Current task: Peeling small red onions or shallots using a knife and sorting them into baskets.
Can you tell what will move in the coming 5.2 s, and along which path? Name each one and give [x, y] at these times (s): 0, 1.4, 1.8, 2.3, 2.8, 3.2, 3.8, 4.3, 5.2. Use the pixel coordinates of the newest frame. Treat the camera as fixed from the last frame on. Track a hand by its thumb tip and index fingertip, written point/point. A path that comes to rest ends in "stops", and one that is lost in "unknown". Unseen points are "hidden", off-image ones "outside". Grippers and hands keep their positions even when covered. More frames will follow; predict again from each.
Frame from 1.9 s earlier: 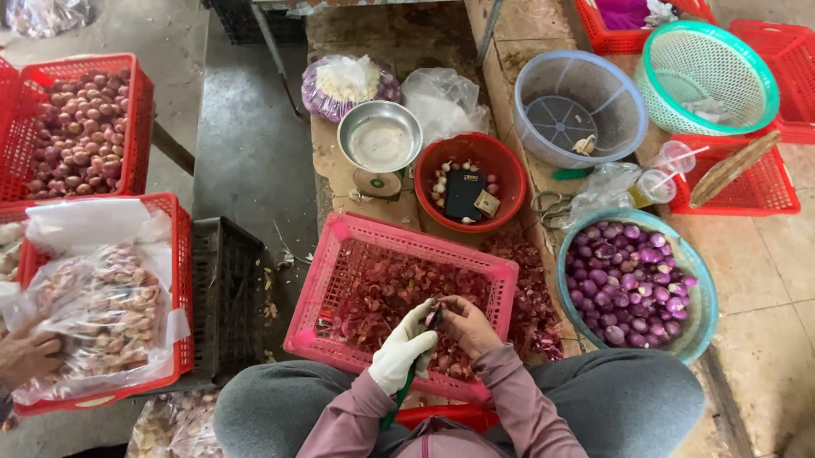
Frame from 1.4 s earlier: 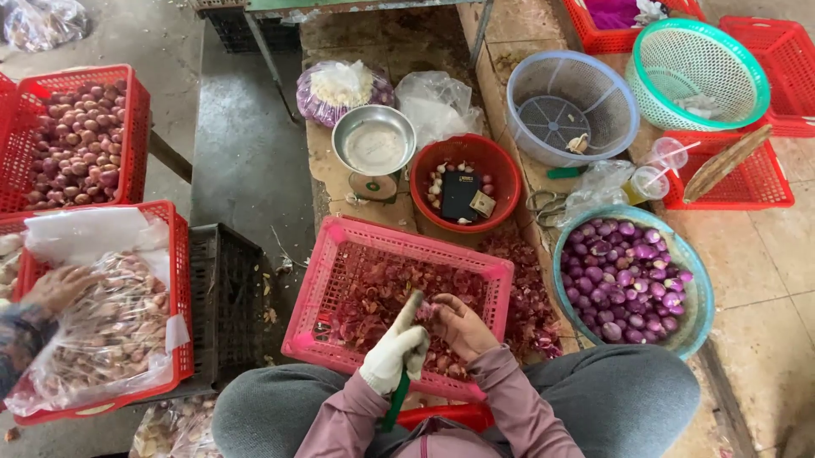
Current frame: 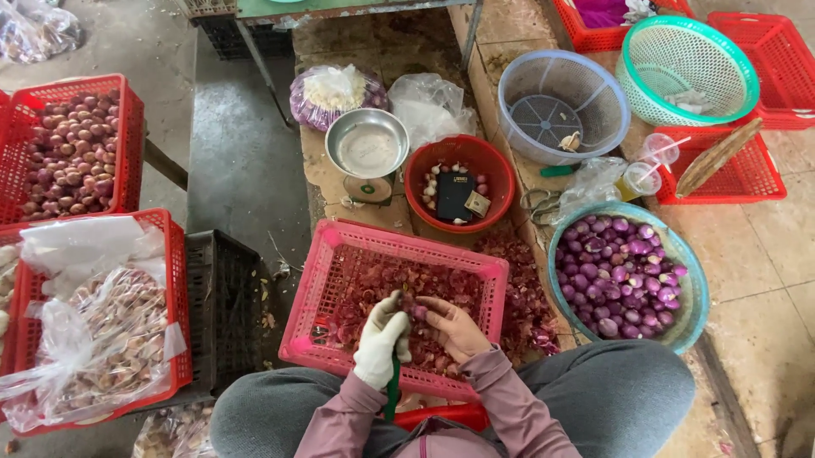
green-handled knife: [395, 361] [405, 372] [403, 372] [403, 369] [385, 359] [379, 363] [361, 361] [350, 355] [396, 375]
left hand: [400, 317]/[398, 294] [416, 333]/[423, 299] [414, 332]/[419, 299] [410, 325]/[410, 295] [378, 311]/[374, 284] [370, 313]/[367, 291] [352, 316]/[349, 288] [335, 306]/[329, 287] [411, 338]/[409, 300]
right hand: [428, 315]/[420, 299] [439, 311]/[431, 298] [441, 311]/[432, 295] [442, 306]/[431, 291] [506, 275]/[497, 265] [409, 319]/[403, 315] [365, 356]/[354, 326] [435, 310]/[435, 288] [426, 311]/[419, 304]

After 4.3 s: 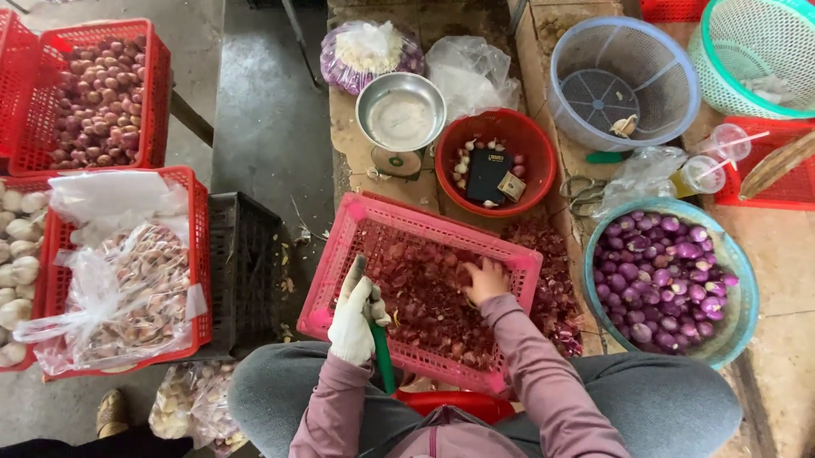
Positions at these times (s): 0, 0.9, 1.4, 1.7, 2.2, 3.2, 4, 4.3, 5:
green-handled knife: [377, 331] [422, 356] [428, 341] [422, 351] [425, 352] [416, 354] [413, 349] [428, 345] [418, 354]
left hand: [366, 280]/[361, 259] [441, 322]/[442, 281] [441, 316]/[441, 286] [439, 320]/[445, 291] [443, 327]/[443, 282] [432, 320]/[430, 273] [423, 312]/[408, 269] [440, 324]/[442, 288] [433, 318]/[436, 282]
right hand: [463, 288]/[465, 266] [457, 292]/[450, 284] [455, 295]/[452, 291] [453, 298]/[442, 286] [461, 294]/[452, 281] stops

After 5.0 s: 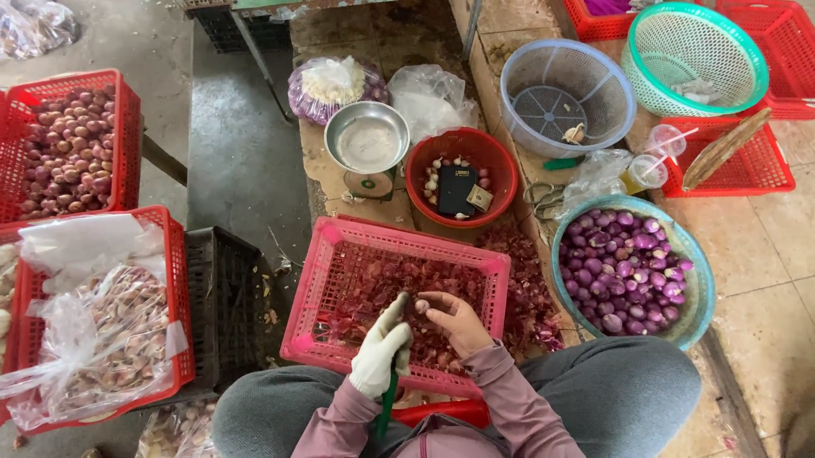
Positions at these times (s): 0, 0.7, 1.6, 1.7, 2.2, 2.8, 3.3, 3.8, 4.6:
left hand: [404, 330]/[404, 296] [410, 332]/[409, 298] [400, 325]/[396, 293] [408, 334]/[405, 293] [397, 324]/[390, 291] [411, 338]/[415, 298] [417, 340]/[422, 300] [411, 334]/[417, 299] [398, 325]/[391, 291]
right hand: [430, 314]/[422, 296] [430, 310]/[423, 292] [432, 308]/[430, 295] [433, 308]/[431, 295] [436, 308]/[427, 292] [430, 313]/[425, 298] [439, 308]/[433, 300] [444, 309]/[434, 302] [451, 344]/[447, 343]

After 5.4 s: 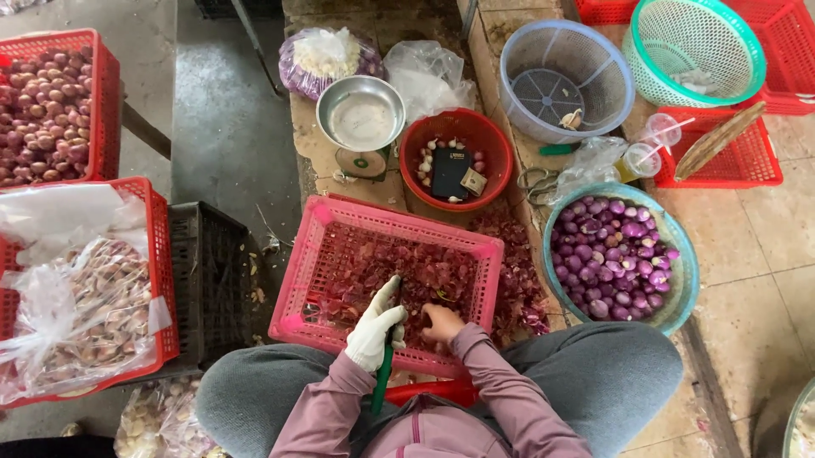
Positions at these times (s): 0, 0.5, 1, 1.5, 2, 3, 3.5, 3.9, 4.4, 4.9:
green-handled knife: [387, 349] [391, 349] [395, 353] [401, 335] [403, 333] [378, 338] [394, 344] [389, 339] [394, 341] [390, 355]
left hand: [401, 311]/[393, 278] [402, 312]/[395, 281] [411, 320]/[410, 279] [416, 325]/[410, 279] [417, 311]/[411, 285] [388, 296]/[376, 267] [408, 310]/[406, 279] [396, 297]/[393, 273] [406, 304]/[401, 275] [406, 312]/[417, 280]
right hand: [425, 335]/[425, 317] [421, 330]/[423, 309] [442, 277]/[418, 275] [431, 292]/[430, 278] [427, 294]/[428, 280] [431, 288]/[428, 277] [434, 289]/[431, 278] [430, 292]/[425, 279] [432, 292]/[427, 278] [437, 294]/[426, 278]

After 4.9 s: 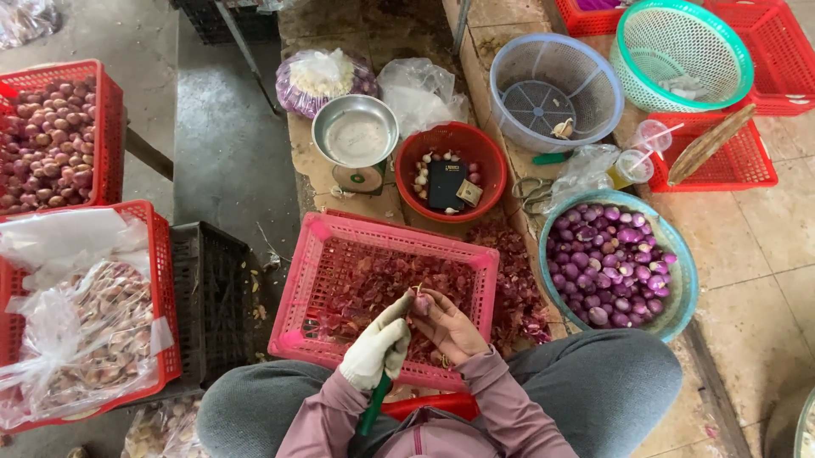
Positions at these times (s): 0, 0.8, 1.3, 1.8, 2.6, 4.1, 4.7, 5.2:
plump pinkish shallot: [422, 304] [422, 305] [421, 311] [426, 312] [409, 313] [420, 302] [420, 306] [511, 276]
left hand: [401, 326]/[412, 293] [408, 323]/[405, 292] [394, 319]/[397, 291] [398, 329]/[407, 296] [385, 312]/[387, 305] [411, 339]/[411, 288] [409, 339]/[411, 290] [387, 317]/[389, 290]
right hand: [433, 306]/[423, 291] [434, 309]/[428, 294] [432, 312]/[421, 295] [431, 315]/[422, 290] [421, 320]/[408, 299] [432, 305]/[421, 296] [428, 311]/[415, 291] [524, 276]/[515, 269]

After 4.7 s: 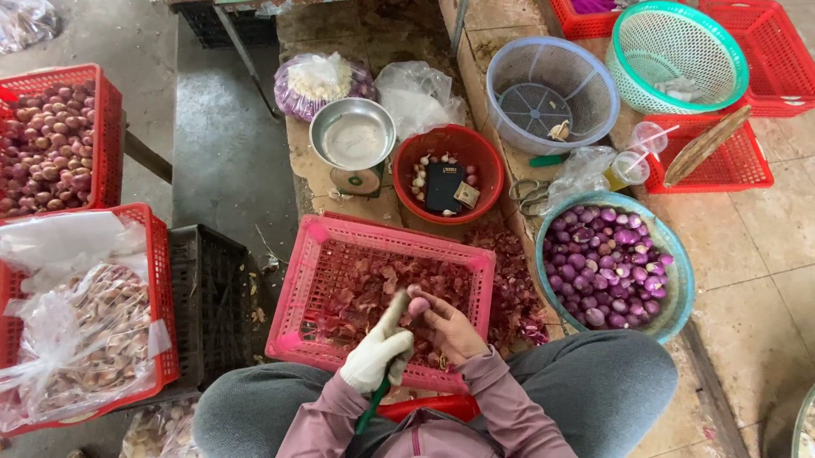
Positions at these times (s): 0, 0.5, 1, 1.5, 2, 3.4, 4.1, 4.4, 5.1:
green-handled knife: [388, 369] [379, 361] [382, 363] [387, 368] [388, 368] [382, 364] [387, 324] [383, 325] [387, 378]
plump pinkish shallot: [418, 307] [508, 276] hidden hidden hidden hidden hidden hidden hidden
small dark red shallot: hidden hidden hidden [413, 310] [405, 312] [366, 304] hidden hidden hidden
pink banknotes: hidden hidden hidden hidden hidden hidden [32, 436] [108, 393] [434, 187]
left hand: [406, 339]/[408, 290] [385, 317]/[387, 291] [394, 326]/[388, 294] [402, 333]/[399, 298] [397, 321]/[399, 300] [385, 316]/[383, 301] [385, 311]/[376, 293] [370, 314]/[363, 295] [392, 338]/[388, 312]
right hand: [425, 311]/[413, 291] [520, 276]/[512, 269] [447, 324]/[446, 332] [416, 314]/[411, 301] [414, 318]/[413, 311] [366, 310]/[360, 296] outside/[47, 417] [130, 426]/[138, 397] [436, 192]/[436, 188]

